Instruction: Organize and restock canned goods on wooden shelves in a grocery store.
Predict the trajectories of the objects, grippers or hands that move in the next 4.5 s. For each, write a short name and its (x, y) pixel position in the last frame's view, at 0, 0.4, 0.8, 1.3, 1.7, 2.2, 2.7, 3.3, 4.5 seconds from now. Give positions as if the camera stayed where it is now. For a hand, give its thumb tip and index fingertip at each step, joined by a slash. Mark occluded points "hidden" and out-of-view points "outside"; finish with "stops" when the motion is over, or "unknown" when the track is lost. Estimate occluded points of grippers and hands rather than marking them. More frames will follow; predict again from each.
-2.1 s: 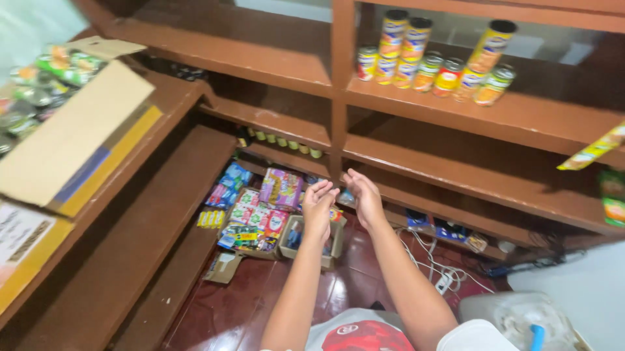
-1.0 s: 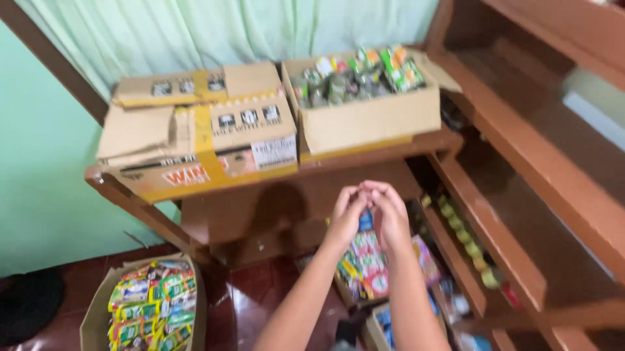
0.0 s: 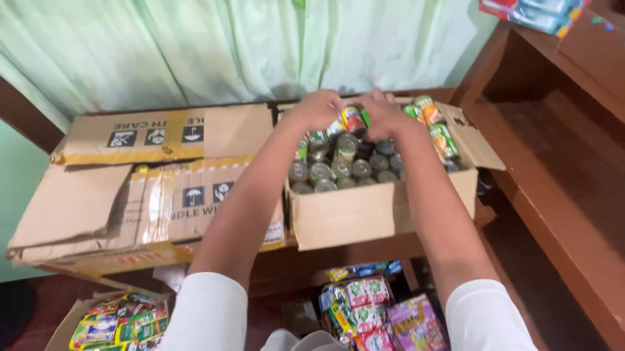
yellow Argentina can with red picture: (352, 119) (360, 116) (367, 113) (380, 85) (434, 147) (555, 291) outside outside outside
left hand: (338, 113)/(342, 110) (352, 111)/(352, 109) (361, 105)/(359, 101) (382, 78)/(379, 55) (426, 138)/(434, 120) (557, 284)/(571, 274) outside outside outside
right hand: (369, 133)/(356, 97) (373, 129)/(365, 96) (374, 137)/(374, 96) (375, 107)/(403, 58) (435, 167)/(455, 132) (560, 302)/(585, 297) outside outside outside

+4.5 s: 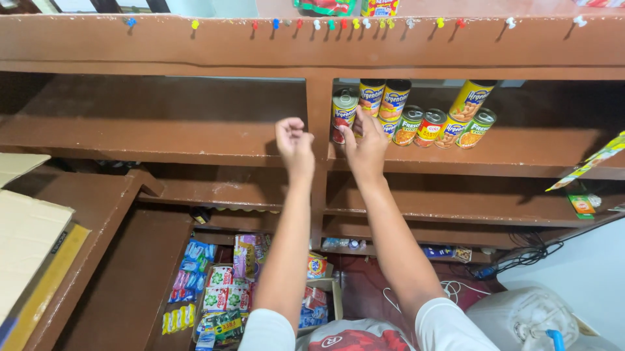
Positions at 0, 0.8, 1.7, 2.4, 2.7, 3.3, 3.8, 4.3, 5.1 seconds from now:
yellow Argentina can with red picture: (344, 110) (348, 100) (351, 98) (349, 99) (350, 98) (348, 99) (348, 99) (348, 99) hidden
left hand: (306, 134)/(301, 125) (315, 89)/(332, 94) (313, 89)/(333, 95) (311, 90)/(332, 97) (312, 89)/(333, 96) (293, 105)/(293, 95) (314, 189)/(309, 166) (283, 231)/(296, 220) outside
right hand: (343, 126)/(358, 106) (348, 117)/(356, 116) (348, 118)/(357, 113) (348, 119)/(356, 114) (348, 119)/(357, 114) (350, 136)/(355, 133) (324, 199)/(315, 174) (311, 188)/(295, 175) (78, 307)/(88, 330)

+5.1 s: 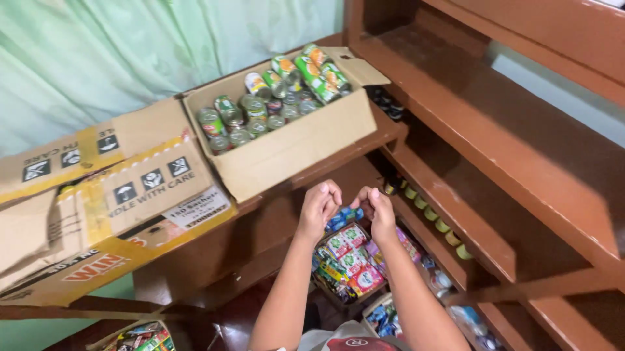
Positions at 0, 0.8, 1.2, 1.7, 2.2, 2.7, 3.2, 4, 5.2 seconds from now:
green Fresca tuna can: (254, 107) (254, 107) (268, 87) (259, 75) (265, 78) (255, 59) (262, 22) (288, 47) (291, 53)
green Fresca tuna can: (285, 68) (285, 68) (285, 68) (285, 68) (285, 68) (285, 68) (302, 37) (312, 9) (296, 11)
left hand: (324, 185)/(337, 203) (220, 74)/(223, 74) (252, 86)/(260, 82) (268, 89)/(260, 64) (268, 78)/(269, 72) (263, 61)/(258, 55) (263, 18)/(254, 11) (290, 47)/(283, 36) (294, 52)/(288, 37)
right hand: (376, 188)/(359, 203) (256, 87)/(264, 84) (261, 104)/(281, 94) (262, 68)/(276, 73) (283, 59)/(278, 66) (260, 61)/(266, 45) (284, 41)/(302, 26) outside (304, 9)/(301, 7)

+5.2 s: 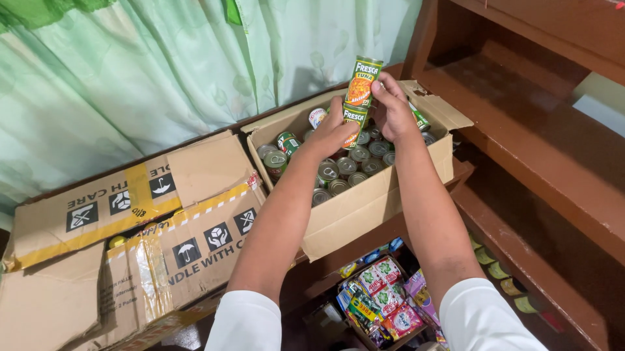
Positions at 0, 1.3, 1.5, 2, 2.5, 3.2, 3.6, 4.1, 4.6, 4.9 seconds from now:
green Fresca tuna can: (353, 127) (355, 126) (361, 133) (453, 195) outside hidden hidden hidden hidden hidden
green Fresca tuna can: (363, 82) (362, 86) (369, 85) (479, 139) outside hidden hidden hidden hidden hidden
left hand: (357, 126)/(348, 107) (365, 130)/(347, 98) (352, 113)/(342, 96) (453, 168)/(454, 158) outside unknown
right hand: (376, 83)/(370, 78) (358, 107)/(358, 91) (364, 111)/(365, 94) (469, 178)/(476, 153) outside unknown

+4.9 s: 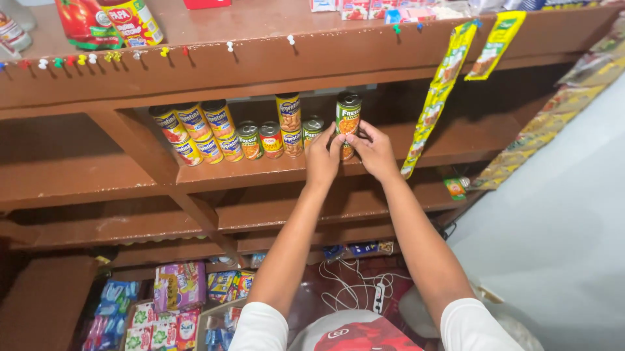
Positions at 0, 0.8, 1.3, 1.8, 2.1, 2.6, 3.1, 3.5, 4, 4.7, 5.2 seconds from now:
green Fresca tuna can: (346, 146) (347, 131) (346, 129) (344, 127) (343, 127) (345, 126) (342, 134) (342, 134) (342, 134) hidden hidden
green Fresca tuna can: (348, 114) (348, 101) (346, 98) (344, 96) (344, 95) (346, 95) (343, 100) (343, 100) (343, 100) hidden hidden
left hand: (343, 136)/(335, 123) (346, 140)/(340, 135) (347, 140)/(341, 134) (343, 138)/(338, 132) (344, 139)/(339, 133) (345, 139)/(341, 135) (356, 159)/(355, 150) (353, 195)/(345, 176) (285, 240)/(270, 224) outside outside
right hand: (349, 136)/(348, 119) (350, 141)/(352, 124) (349, 138)/(352, 120) (347, 137)/(350, 119) (348, 136)/(349, 119) (350, 134)/(352, 120) (362, 155)/(362, 138) (365, 204)/(355, 180) (314, 224)/(303, 207) outside/(135, 336) outside

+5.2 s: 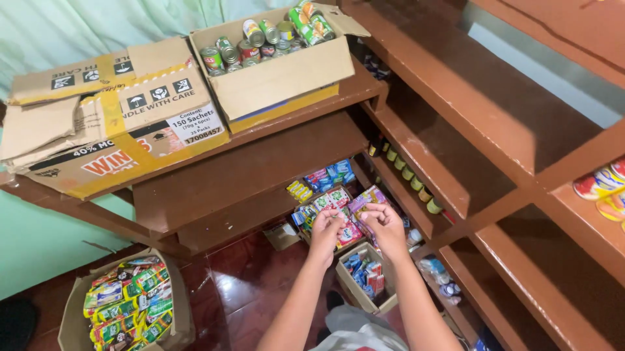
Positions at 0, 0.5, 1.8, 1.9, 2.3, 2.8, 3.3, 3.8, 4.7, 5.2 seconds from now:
left hand: (341, 216)/(339, 214) (350, 168)/(350, 168) (313, 19)/(309, 25) (314, 25)/(312, 30) (320, 20)/(315, 30) (309, 15)/(308, 29) (302, 14)/(295, 17) (302, 26)/(295, 19) (302, 20)/(298, 7) (310, 21)/(306, 12)
right hand: (365, 215)/(367, 206) (372, 166)/(373, 158) (324, 6)/(325, 5) (318, 19)/(323, 13) (322, 18)/(319, 16) (311, 20)/(317, 21) (319, 34)/(319, 13) (312, 33)/(317, 21) (327, 25)/(331, 16) (322, 28)/(326, 17)

